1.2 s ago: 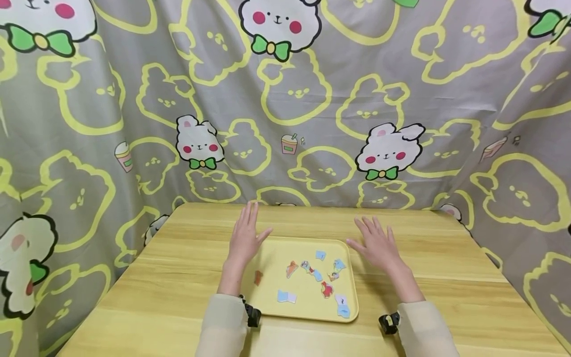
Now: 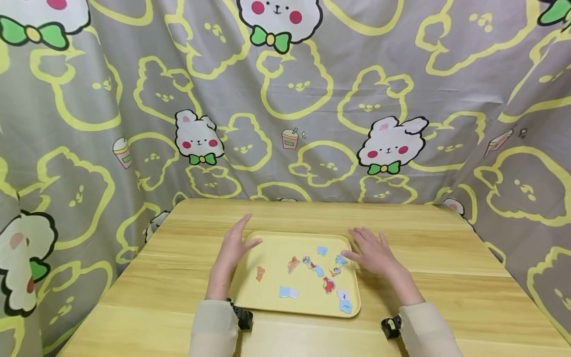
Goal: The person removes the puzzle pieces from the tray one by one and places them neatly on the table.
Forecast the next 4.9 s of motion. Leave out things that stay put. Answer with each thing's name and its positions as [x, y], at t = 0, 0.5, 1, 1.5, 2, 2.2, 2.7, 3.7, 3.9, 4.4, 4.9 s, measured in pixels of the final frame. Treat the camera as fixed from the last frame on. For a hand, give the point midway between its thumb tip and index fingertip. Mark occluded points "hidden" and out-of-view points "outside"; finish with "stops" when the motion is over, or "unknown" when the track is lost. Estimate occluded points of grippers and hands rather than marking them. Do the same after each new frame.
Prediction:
left hand: [255, 228] [253, 236] [251, 243] unknown
right hand: [348, 241] [344, 250] [340, 258] [339, 265] [338, 265] [337, 265] [339, 265] [340, 266] [340, 265] [338, 262] [337, 259]

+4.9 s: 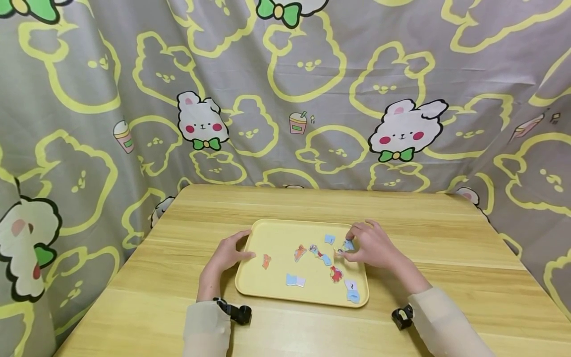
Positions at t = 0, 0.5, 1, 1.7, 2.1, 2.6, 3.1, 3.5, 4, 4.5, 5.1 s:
blue and yellow puzzle piece: [345, 249] [346, 243] [349, 235] [351, 233] [355, 231] [361, 231] [369, 232] [375, 232] [384, 233] [386, 236] [386, 244]
right hand: [346, 251] [346, 245] [349, 237] [351, 234] [355, 233] [361, 233] [368, 233] [376, 235] [386, 235] [388, 237] [387, 245]

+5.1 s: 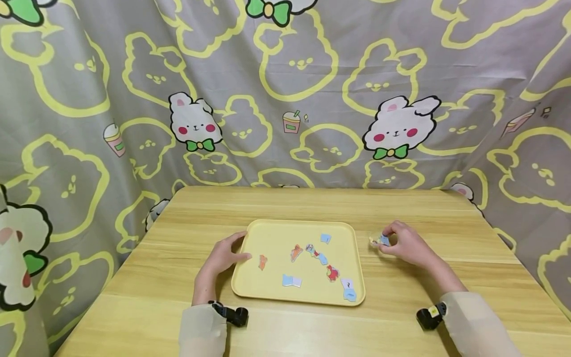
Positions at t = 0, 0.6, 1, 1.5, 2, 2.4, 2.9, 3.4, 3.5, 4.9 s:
right hand: [383, 242] [381, 246] [381, 248] [380, 249] [376, 243] [369, 246] [356, 253] [344, 262] [343, 263] [331, 278]

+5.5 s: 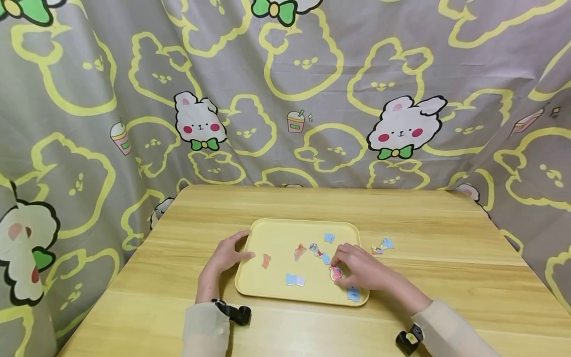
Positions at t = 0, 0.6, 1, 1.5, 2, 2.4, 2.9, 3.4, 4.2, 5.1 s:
red puzzle piece: [335, 273] [333, 265] [333, 262] [334, 261] [341, 259] [349, 255] [363, 252] [378, 248] [398, 245] [412, 245]
right hand: [335, 277] [332, 270] [332, 267] [333, 264] [340, 262] [348, 258] [362, 253] [378, 250] [398, 247] [411, 248]

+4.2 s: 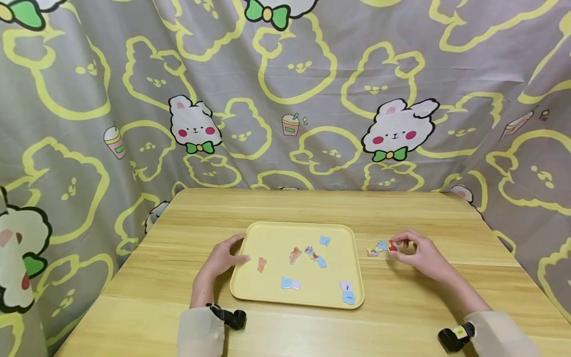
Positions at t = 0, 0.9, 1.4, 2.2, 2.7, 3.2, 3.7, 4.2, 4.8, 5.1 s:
red puzzle piece: [393, 247] [406, 246] [404, 247] [404, 251] stops
right hand: [392, 249] [406, 250] [404, 250] [406, 254] [405, 255] [404, 254] [404, 253] [397, 254] [382, 263] [374, 268]

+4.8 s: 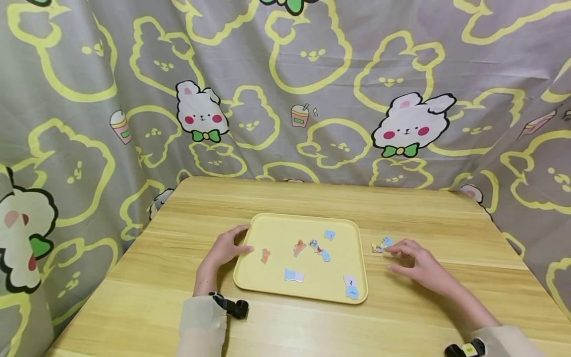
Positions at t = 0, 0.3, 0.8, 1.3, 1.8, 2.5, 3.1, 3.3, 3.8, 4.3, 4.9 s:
blue and lilac puzzle piece with dark marks: [351, 288] [351, 288] [351, 288] [351, 288] [350, 286] [350, 282] [348, 274] [348, 269] [352, 261] [357, 259] [376, 256]
right hand: [388, 261] [381, 266] [365, 277] [356, 285] [350, 291] [350, 287] [350, 277] [350, 274] [353, 263] [358, 262] [378, 259]

